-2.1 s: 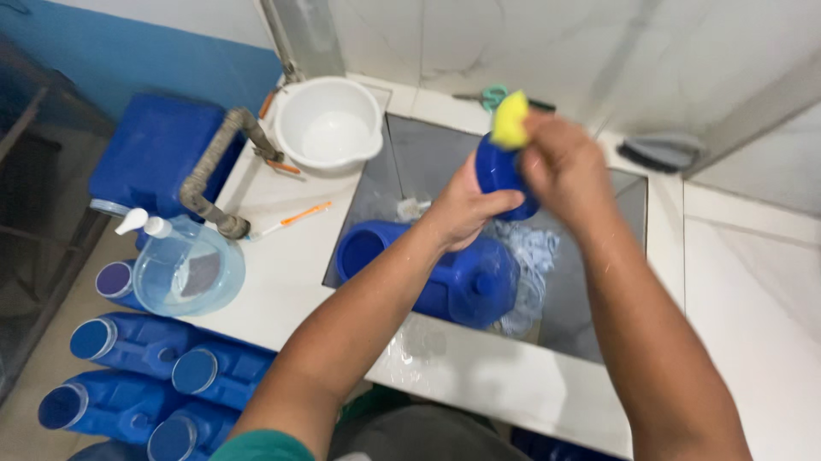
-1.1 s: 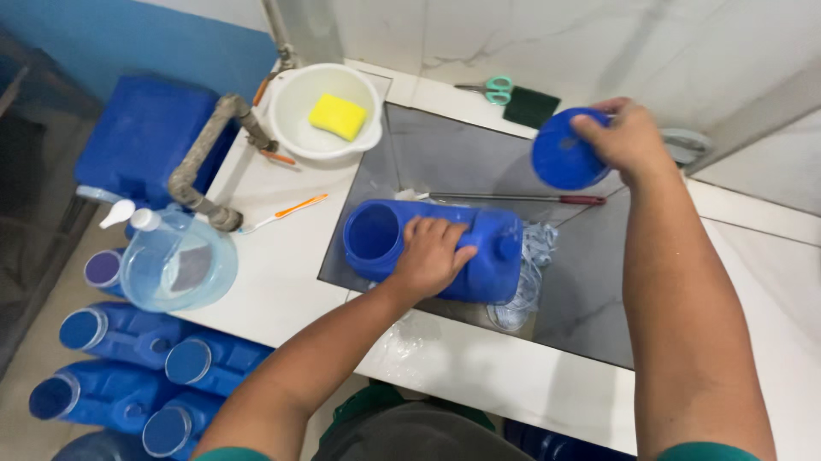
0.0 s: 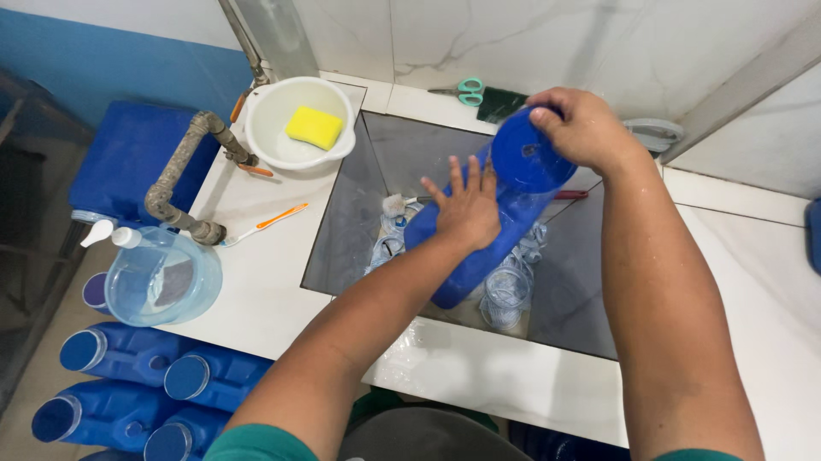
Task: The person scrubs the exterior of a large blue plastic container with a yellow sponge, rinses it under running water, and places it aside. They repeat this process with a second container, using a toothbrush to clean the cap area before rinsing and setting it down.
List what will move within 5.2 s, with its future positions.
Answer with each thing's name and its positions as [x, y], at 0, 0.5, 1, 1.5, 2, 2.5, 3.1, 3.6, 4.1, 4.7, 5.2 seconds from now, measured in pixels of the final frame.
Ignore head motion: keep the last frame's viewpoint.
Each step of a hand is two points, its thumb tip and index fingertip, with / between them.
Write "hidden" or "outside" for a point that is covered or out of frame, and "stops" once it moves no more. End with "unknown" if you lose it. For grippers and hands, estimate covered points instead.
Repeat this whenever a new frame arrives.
round blue screw lid: [534, 150] [562, 154] [559, 170] [567, 198] [513, 194] [442, 187] [274, 258] [270, 271] stops
large blue plastic container: [477, 230] [476, 231] [460, 219] [482, 212] [462, 223] [479, 222] [477, 222] [501, 100] [543, 112] [516, 181] [501, 205]
left hand: [493, 210]/[486, 161] [506, 185]/[505, 175] [479, 153]/[459, 144] [493, 210]/[507, 179] [495, 222]/[463, 154] [437, 190]/[427, 178] [318, 248]/[290, 208] [280, 167]/[328, 158] [385, 162]/[364, 89] [467, 194]/[428, 100] [512, 229]/[505, 133]
right hand: [542, 107]/[542, 100] [549, 86]/[550, 97] [541, 105]/[538, 109] [540, 157]/[544, 135] [498, 153]/[514, 153] [529, 199]/[514, 174] [480, 196]/[522, 178] outside [521, 192]/[493, 186] [694, 76]/[685, 81] [565, 56]/[560, 58]

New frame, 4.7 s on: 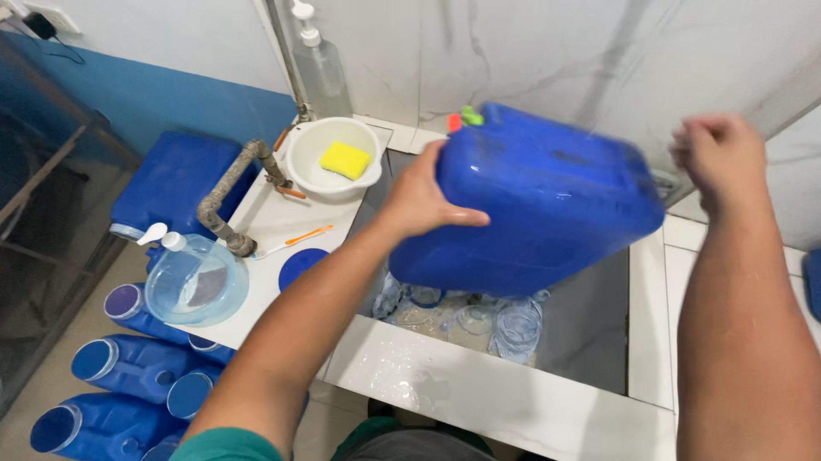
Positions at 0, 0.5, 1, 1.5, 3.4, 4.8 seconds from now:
round blue screw lid: [305, 273] [305, 273] [305, 273] [305, 273] hidden outside
large blue plastic container: [526, 205] [508, 234] [512, 246] [485, 247] [816, 398] [776, 399]
left hand: [482, 221]/[452, 142] [521, 258]/[516, 175] [517, 282]/[530, 197] [461, 254]/[433, 181] unknown
right hand: [680, 137]/[672, 142] [568, 114]/[564, 116] [572, 127]/[564, 130] [635, 261]/[622, 278] outside outside

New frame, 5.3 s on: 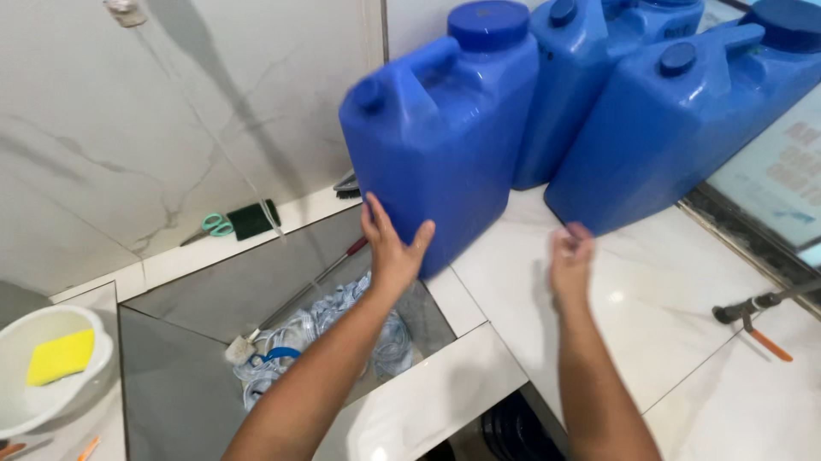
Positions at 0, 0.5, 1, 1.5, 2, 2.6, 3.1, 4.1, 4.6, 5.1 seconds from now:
round blue screw lid: [488, 23] [543, 3] hidden hidden hidden hidden hidden hidden hidden hidden
large blue plastic container: [443, 141] [480, 117] [426, 148] stops
large blue plastic container with sealed cap: hidden hidden outside outside outside outside outside [249, 237] [270, 263] [281, 270]
left hand: [432, 232]/[364, 202] [444, 193]/[381, 159] [434, 394]/[418, 355] outside outside outside outside [245, 227]/[247, 223] [291, 236]/[283, 224] [290, 251]/[286, 246]
right hand: [555, 243]/[569, 234] [681, 140]/[683, 152] [407, 230]/[416, 224] outside outside outside [190, 382]/[189, 370] [248, 150]/[243, 150] [257, 162]/[248, 162] [260, 178]/[261, 180]

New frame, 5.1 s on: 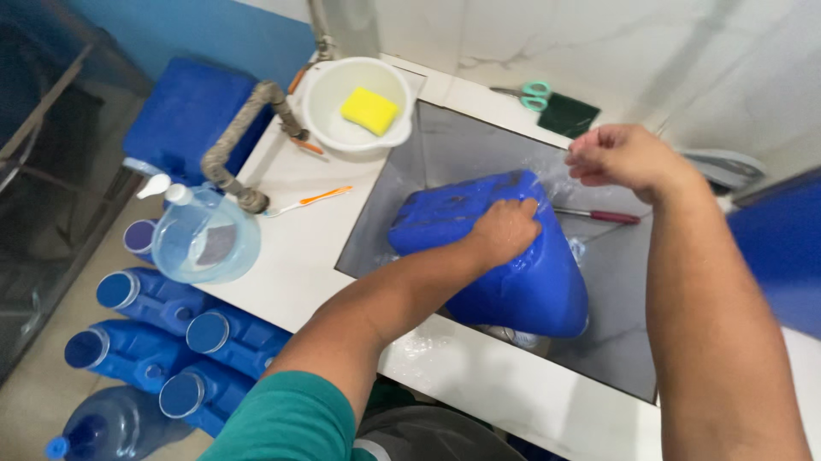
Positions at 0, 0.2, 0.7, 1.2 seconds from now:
large blue plastic container with sealed cap: [500, 254] [488, 260] [452, 257] [457, 257]
left hand: [523, 239]/[524, 230] [493, 262]/[503, 248] [425, 270]/[450, 253] outside
right hand: [582, 148]/[578, 148] [520, 176]/[524, 174] [419, 103]/[437, 88] [443, 153]/[463, 128]

